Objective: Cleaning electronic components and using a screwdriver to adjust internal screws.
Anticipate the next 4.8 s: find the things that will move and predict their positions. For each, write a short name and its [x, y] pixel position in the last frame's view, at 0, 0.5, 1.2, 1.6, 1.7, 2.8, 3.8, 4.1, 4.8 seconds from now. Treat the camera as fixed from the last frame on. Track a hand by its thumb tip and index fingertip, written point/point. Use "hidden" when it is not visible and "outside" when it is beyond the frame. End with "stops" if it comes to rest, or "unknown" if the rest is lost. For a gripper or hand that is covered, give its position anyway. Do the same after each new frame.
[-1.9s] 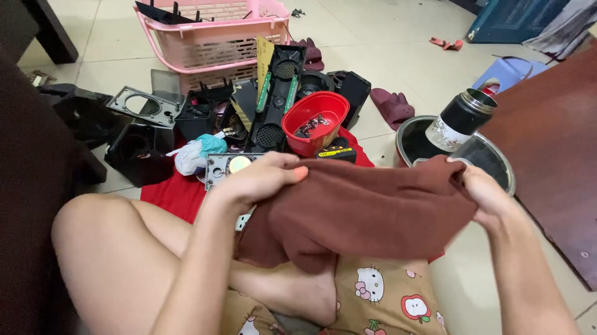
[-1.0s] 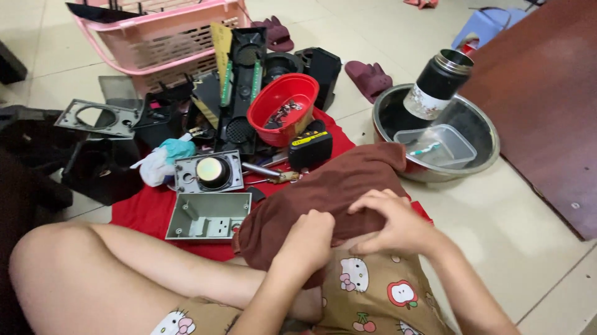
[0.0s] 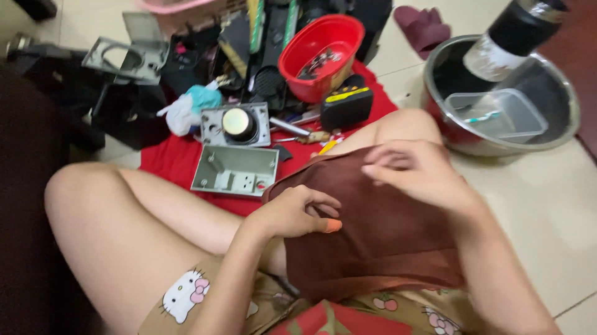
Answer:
white and teal toothbrush: [482, 117] [482, 117] [482, 117] [482, 117] [482, 117] [482, 117] [483, 123] [524, 118] [529, 123]
left hand: [333, 229]/[338, 210] [265, 212]/[269, 199] [283, 214]/[282, 218] [282, 211]/[281, 216] [283, 211]/[281, 216] [283, 212]/[280, 213] [412, 150]/[416, 136] [409, 156]/[416, 141] [413, 152]/[420, 136]
right hand: [372, 174]/[368, 161] [321, 153]/[319, 147] [319, 160]/[320, 160] [318, 161]/[324, 167] [314, 160]/[322, 170] [316, 159]/[324, 168] [486, 127]/[477, 121] [523, 108]/[523, 103] [539, 116]/[532, 117]

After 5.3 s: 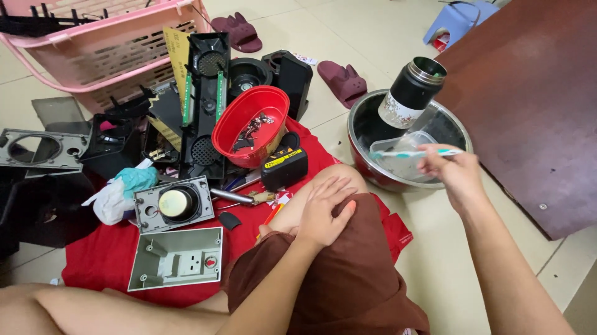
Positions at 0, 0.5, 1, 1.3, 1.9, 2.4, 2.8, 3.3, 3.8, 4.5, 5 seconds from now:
white and teal toothbrush: [420, 154] [422, 166] [251, 220] [217, 245] [215, 245] [203, 252] [208, 254] [189, 266] [202, 256] [213, 250] [214, 270]
left hand: [352, 208]/[356, 192] [351, 209]/[355, 193] [241, 315]/[255, 287] outside outside outside outside outside/[71, 333] outside/[69, 330] outside [79, 305]/[117, 268]
right hand: [430, 154]/[420, 150] [424, 164]/[420, 167] [254, 194]/[267, 225] [211, 234]/[229, 252] [214, 231]/[227, 252] [206, 251]/[213, 261] [213, 252]/[218, 263] [190, 251]/[196, 267] [207, 241]/[209, 250] [213, 241]/[208, 254] [204, 245]/[218, 278]

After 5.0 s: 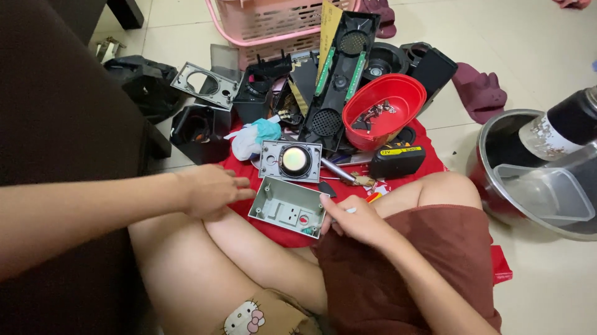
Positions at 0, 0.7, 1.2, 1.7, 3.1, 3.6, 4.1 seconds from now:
white and teal toothbrush: [329, 221] [331, 218] [339, 209] [302, 194] [333, 205] [343, 208] [346, 214]
grey open plastic speaker housing: [289, 207] [287, 206] [287, 200] [225, 180] [288, 199] [292, 195] [307, 199]
left hand: [222, 208]/[248, 192] [242, 216]/[254, 210] [255, 214]/[250, 199] [158, 200]/[162, 183] [244, 225]/[232, 206] [241, 218]/[233, 200] [269, 225]/[266, 207]
right hand: [322, 198]/[322, 230] [333, 192]/[323, 223] [342, 186]/[332, 213] [315, 161]/[300, 204] [331, 187]/[324, 210] [343, 189]/[337, 208] [351, 200]/[344, 212]

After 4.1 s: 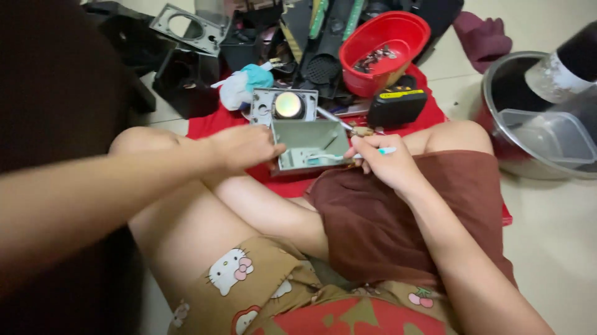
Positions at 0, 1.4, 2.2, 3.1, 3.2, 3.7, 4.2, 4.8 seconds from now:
white and teal toothbrush: [350, 155] [329, 163] [334, 160] [336, 160] [337, 159] [335, 160] [334, 161] [330, 166]
grey open plastic speaker housing: [311, 146] [330, 151] stops
left hand: [273, 170]/[270, 152] [306, 178]/[298, 178] stops
right hand: [355, 141]/[348, 154] [330, 159]/[324, 159] [328, 154]/[332, 163] [335, 147]/[331, 166] [339, 144]/[333, 164] [333, 149]/[331, 167] [331, 149]/[330, 169] [327, 157]/[327, 174]

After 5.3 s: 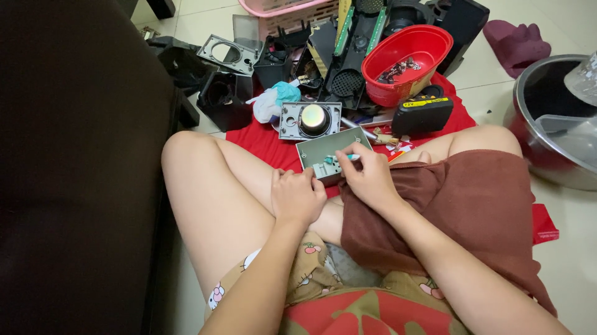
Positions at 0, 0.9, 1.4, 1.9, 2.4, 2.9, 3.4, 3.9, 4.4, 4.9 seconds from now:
white and teal toothbrush: [342, 158] [338, 152] [366, 146] [368, 146] [343, 152] [333, 162] [348, 153] [361, 149] [365, 149] [340, 158]
right hand: [338, 156]/[338, 160] [345, 146]/[342, 148] [365, 139]/[363, 142] [367, 139]/[365, 143] [349, 148]/[345, 149] [337, 160]/[331, 154] [351, 150]/[348, 150] [363, 144]/[360, 143] [366, 142]/[365, 143] [343, 154]/[341, 154]

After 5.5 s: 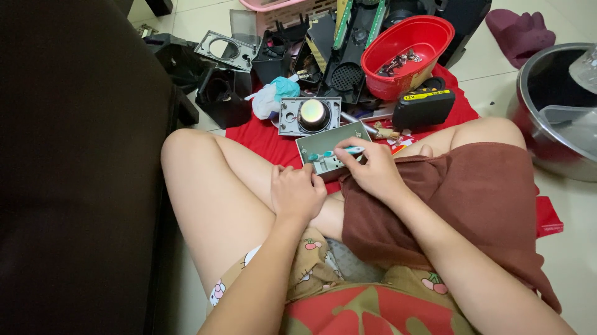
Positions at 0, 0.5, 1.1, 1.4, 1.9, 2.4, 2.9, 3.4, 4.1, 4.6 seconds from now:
white and teal toothbrush: [336, 154] [354, 147] [354, 143] [369, 136] [342, 150] [338, 155] [341, 147] [349, 144] [368, 148] [424, 109]
left hand: [314, 176]/[309, 178] [314, 177]/[310, 177] [313, 177]/[310, 178] [314, 176]/[310, 177] [313, 176]/[309, 177] [313, 176]/[309, 177] [314, 176]/[309, 177] [313, 175]/[308, 176] [336, 179]/[324, 163] [323, 137]/[323, 138]
right hand: [339, 150]/[337, 149] [351, 145]/[350, 143] [357, 136]/[354, 136] [372, 129]/[371, 129] [344, 149]/[342, 145] [339, 151]/[335, 149] [343, 145]/[342, 141] [349, 136]/[348, 139] [359, 139]/[364, 145] [456, 98]/[438, 109]

